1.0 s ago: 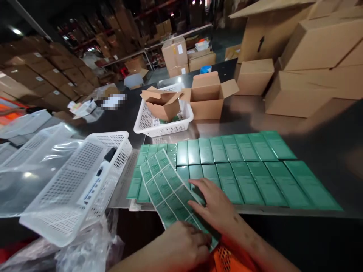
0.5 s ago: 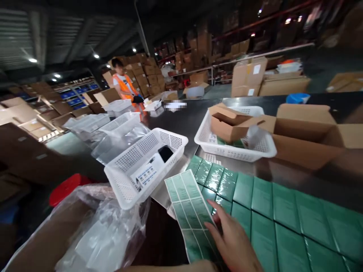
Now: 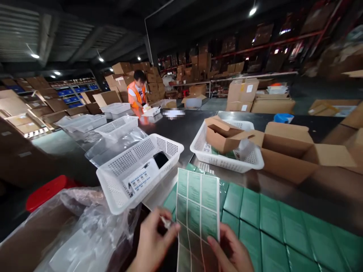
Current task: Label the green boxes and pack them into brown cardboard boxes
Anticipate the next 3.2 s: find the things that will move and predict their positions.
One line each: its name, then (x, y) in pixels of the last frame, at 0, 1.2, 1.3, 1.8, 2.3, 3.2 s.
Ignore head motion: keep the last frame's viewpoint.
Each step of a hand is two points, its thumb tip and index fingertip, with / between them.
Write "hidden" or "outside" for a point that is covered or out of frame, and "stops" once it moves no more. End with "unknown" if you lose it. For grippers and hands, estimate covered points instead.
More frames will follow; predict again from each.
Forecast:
sheet of green labels: (197, 219) (176, 224) (173, 223) (165, 214) (161, 216) (144, 234)
single green label: hidden hidden hidden (175, 219) (174, 226) (172, 191)
left hand: (179, 225)/(172, 217) (169, 212)/(165, 210) (163, 213)/(161, 214) (157, 201)/(156, 204) (157, 196)/(155, 198) (164, 199)/(161, 207)
right hand: (206, 236)/(202, 231) (198, 223)/(199, 232) (192, 224)/(196, 245) (184, 219)/(180, 218) (186, 230)/(180, 229) (173, 186)/(176, 189)

